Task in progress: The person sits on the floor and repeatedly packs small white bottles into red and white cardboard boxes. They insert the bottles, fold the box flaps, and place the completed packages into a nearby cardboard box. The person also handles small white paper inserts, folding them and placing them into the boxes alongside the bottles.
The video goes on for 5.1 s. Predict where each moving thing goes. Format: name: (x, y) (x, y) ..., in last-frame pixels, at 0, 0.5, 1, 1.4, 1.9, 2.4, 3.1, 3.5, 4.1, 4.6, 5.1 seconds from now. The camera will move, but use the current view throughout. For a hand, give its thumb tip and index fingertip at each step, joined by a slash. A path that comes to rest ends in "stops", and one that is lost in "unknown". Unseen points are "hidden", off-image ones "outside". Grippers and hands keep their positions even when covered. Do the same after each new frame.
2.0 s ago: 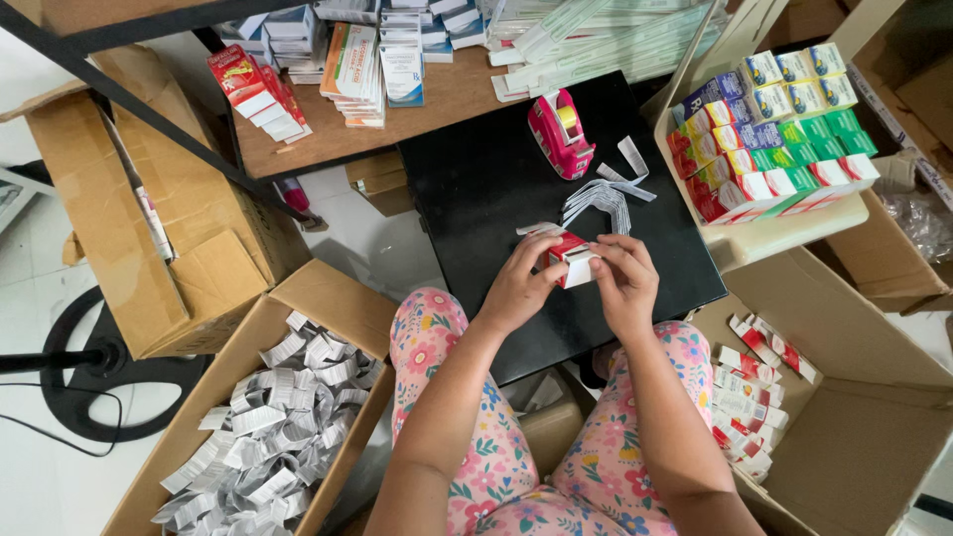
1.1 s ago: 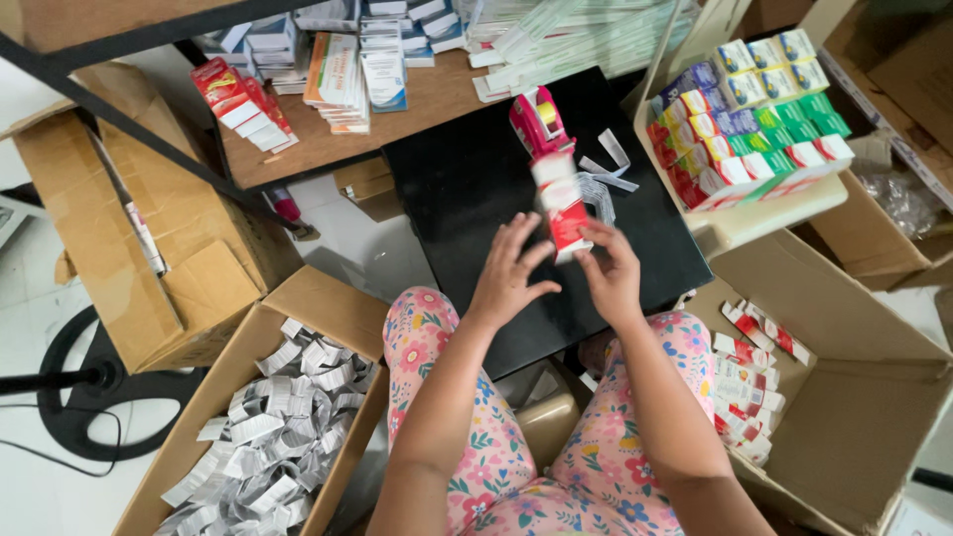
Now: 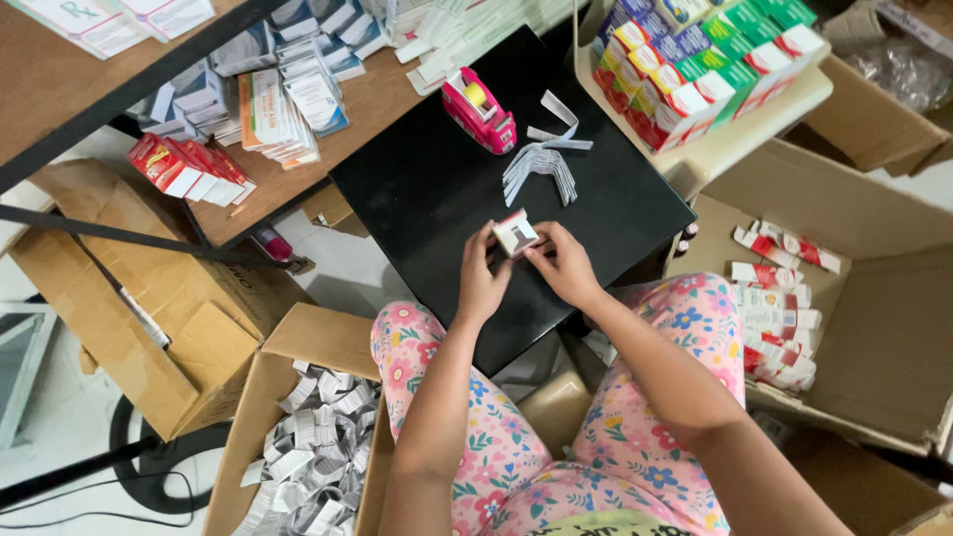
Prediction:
red and white cardboard box: (515, 235) (465, 230) stops
small white bottle: hidden hidden hidden hidden (726, 267) (556, 269) (541, 252) (550, 268) (545, 264) stops
folded white paper insert: hidden hidden hidden hidden hidden hidden (580, 183) (559, 216) (569, 249) hidden hidden
left hand: (511, 261)/(490, 220) (534, 280)/(512, 250) (613, 240)/(615, 207) (610, 247)/(614, 220) (625, 262)/(639, 237) (567, 290)/(546, 256) (552, 273)/(527, 241) (559, 289)/(542, 250) (552, 285)/(533, 249) (552, 276)/(527, 244) (551, 276)/(528, 244)
right hand: (528, 254)/(535, 234) (625, 250)/(630, 203) (639, 302)/(652, 283) (616, 297)/(624, 279) (745, 280)/(759, 255) (573, 290)/(572, 250) (576, 193)/(587, 186) (587, 222)/(596, 224) (570, 252)/(567, 242) (547, 290)/(554, 266) (556, 278)/(554, 261)

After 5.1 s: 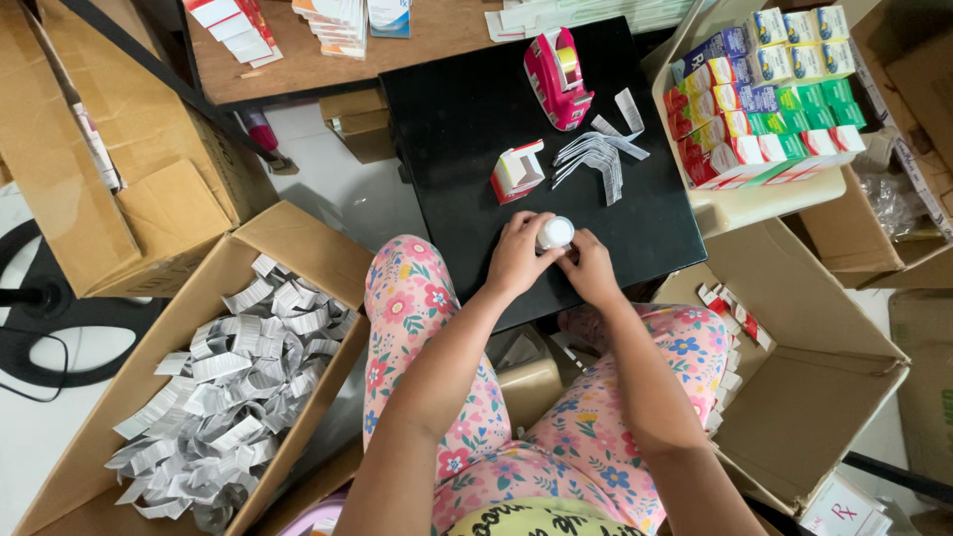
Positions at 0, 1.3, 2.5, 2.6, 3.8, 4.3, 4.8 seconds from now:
small white bottle: (554, 234) (550, 229) (538, 224) (539, 223) (533, 223) (524, 214) (536, 233)
left hand: (559, 252)/(550, 215) (558, 245)/(545, 211) (551, 236)/(531, 211) (553, 238)/(531, 212) (545, 240)/(522, 208) (537, 230)/(518, 198) (546, 254)/(539, 216)
right hand: (558, 257)/(562, 240) (557, 259)/(558, 255) (538, 253)/(548, 227) (538, 252)/(549, 225) (542, 255)/(546, 226) (547, 243)/(546, 236) (547, 254)/(552, 228)

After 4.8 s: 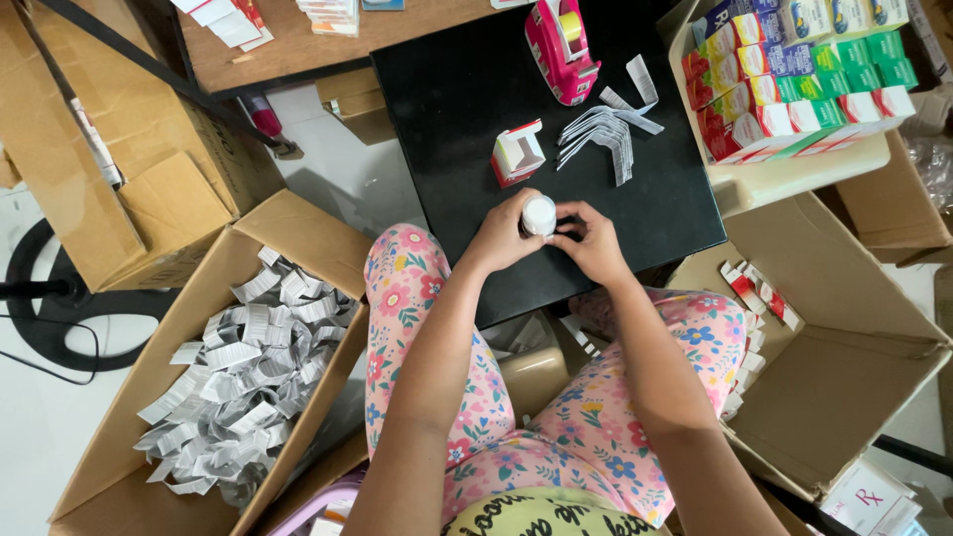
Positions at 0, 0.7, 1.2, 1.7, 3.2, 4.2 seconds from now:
red and white cardboard box: (517, 155) (517, 155) (517, 155) (517, 155) (561, 191) (562, 196)
small white bottle: (538, 217) (529, 199) (555, 220) (579, 207) (597, 194) (586, 201)
folded white paper insert: (548, 237) (547, 218) (568, 211) (586, 206) (586, 193) (572, 202)
left hand: (549, 240)/(541, 200) (547, 219)/(527, 183) (558, 243)/(539, 222) (534, 192)/(515, 145) (553, 219)/(549, 190) (553, 220)/(545, 185)
right hand: (550, 239)/(555, 212) (561, 226)/(569, 212) (554, 242)/(566, 218) (558, 222)/(566, 212) (564, 202)/(594, 168) (563, 215)/(589, 181)

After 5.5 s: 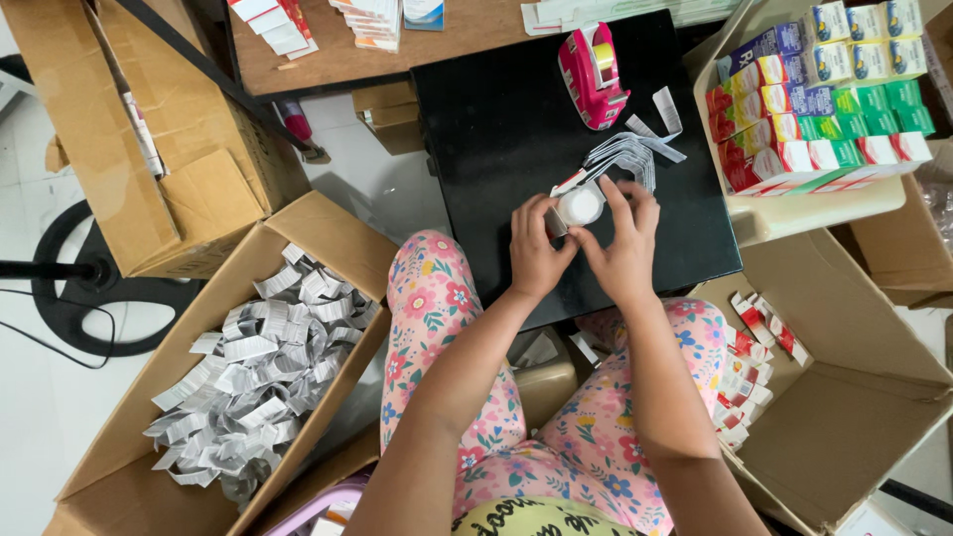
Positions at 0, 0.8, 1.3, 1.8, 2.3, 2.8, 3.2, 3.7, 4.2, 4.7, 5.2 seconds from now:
red and white cardboard box: (569, 207) (568, 209) (566, 207) (566, 207) (569, 209) (561, 206) (557, 212) (561, 220) (566, 223) (583, 239) (580, 241)
small white bottle: (581, 205) (580, 204) (580, 202) (581, 207) (582, 213) (579, 213) (573, 215) (576, 224) (573, 223) (593, 247) hidden
left hand: (574, 232)/(553, 199) (572, 234)/(554, 197) (574, 231)/(552, 197) (580, 232)/(559, 192) (574, 233)/(563, 192) (574, 232)/(554, 182) (577, 235)/(531, 170) (577, 249)/(574, 199) (580, 245)/(572, 198) (582, 255)/(585, 210) (585, 266)/(587, 211)
right hand: (574, 229)/(601, 186) (581, 226)/(589, 195) (581, 223)/(590, 193) (575, 231)/(596, 193) (568, 230)/(590, 197) (565, 224)/(582, 196) (564, 232)/(577, 193) (563, 238)/(572, 204) (565, 237)/(574, 204) (585, 267)/(603, 233) (589, 259)/(611, 227)

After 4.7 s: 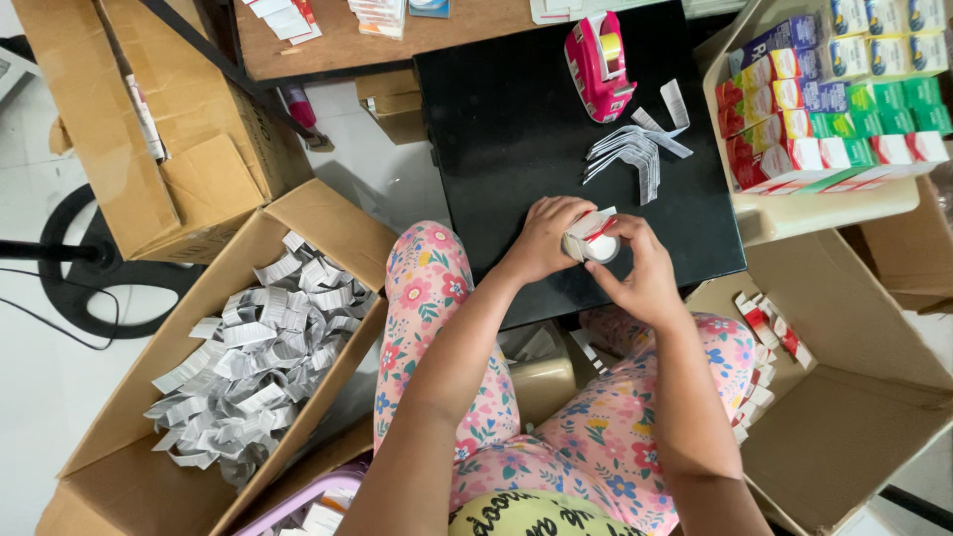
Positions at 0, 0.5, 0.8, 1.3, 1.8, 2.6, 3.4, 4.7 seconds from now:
red and white cardboard box: (590, 237) (587, 239) (582, 236) (573, 215) stops
left hand: (588, 254)/(593, 208) (591, 265)/(594, 210) (582, 259)/(592, 206) (581, 241)/(577, 190) (581, 237)/(570, 195) stops
right hand: (591, 265)/(611, 231) (595, 257)/(619, 226) (586, 247)/(599, 221) (588, 229)/(594, 212) (596, 227)/(601, 208) (581, 232)/(583, 201) (580, 252)/(570, 232) (592, 247)/(587, 221)

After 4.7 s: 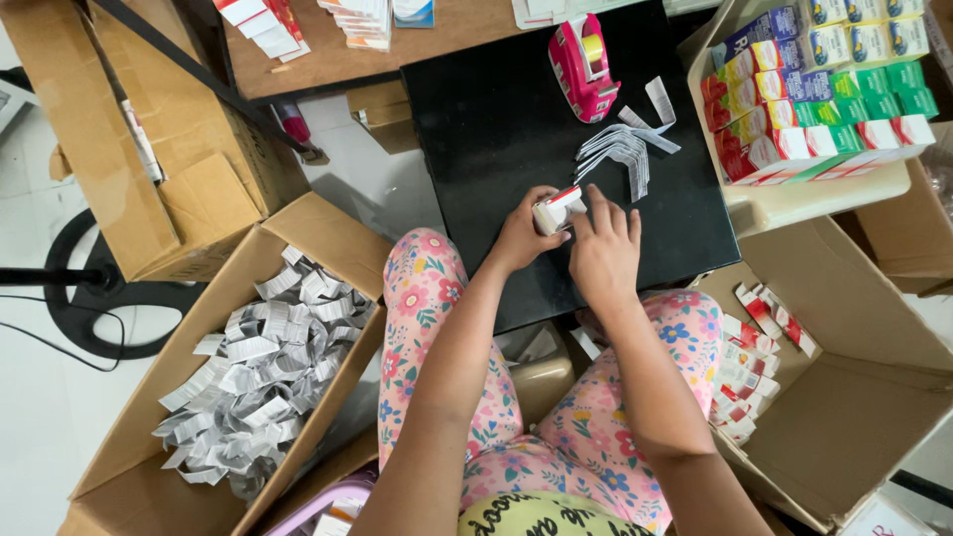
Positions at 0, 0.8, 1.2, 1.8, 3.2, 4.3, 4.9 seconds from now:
red and white cardboard box: (558, 211) (558, 209) (550, 204) (549, 208) (549, 212) (557, 209) (537, 215)
left hand: (568, 235)/(554, 192) (569, 234)/(540, 182) (557, 222)/(540, 193) (559, 225)/(522, 206) (555, 225)/(531, 193) (527, 195)/(529, 181) (541, 200)/(514, 178)
right hand: (582, 241)/(576, 216) (581, 236)/(576, 205) (565, 233)/(560, 210) (570, 216)/(575, 209) (579, 231)/(581, 198) (552, 238)/(584, 199) (555, 247)/(571, 200)

